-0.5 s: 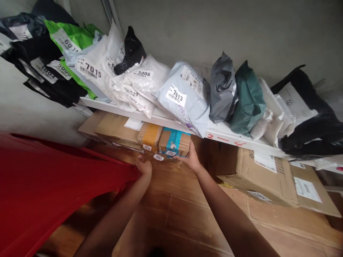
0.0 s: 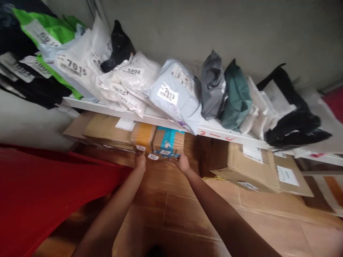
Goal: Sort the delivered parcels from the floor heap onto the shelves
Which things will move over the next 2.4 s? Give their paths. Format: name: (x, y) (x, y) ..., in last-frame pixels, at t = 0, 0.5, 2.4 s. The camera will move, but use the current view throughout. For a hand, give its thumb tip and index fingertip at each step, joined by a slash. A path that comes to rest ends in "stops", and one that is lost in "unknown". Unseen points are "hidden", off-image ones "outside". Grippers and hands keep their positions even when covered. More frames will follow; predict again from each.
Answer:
plain brown cardboard box with white label: (247, 166) (247, 166) (210, 151)
cardboard box with yellow tape: (217, 176) (217, 176) (201, 167)
left hand: (144, 150)/(145, 151) (201, 187)/(193, 170) (203, 176)/(202, 176)
right hand: (171, 159)/(175, 152) (231, 184)/(232, 180) (225, 158)/(220, 152)

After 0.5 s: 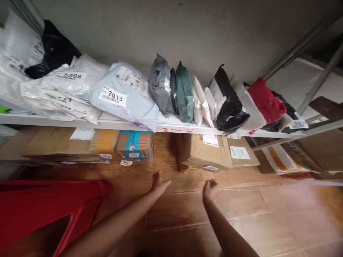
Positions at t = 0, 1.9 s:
plain brown cardboard box with white label: (206, 151) (174, 145)
cardboard box with yellow tape: (188, 168) (172, 161)
left hand: (175, 180)/(166, 167) (173, 169)/(172, 170)
right hand: (199, 171)/(200, 167) (192, 149)/(189, 145)

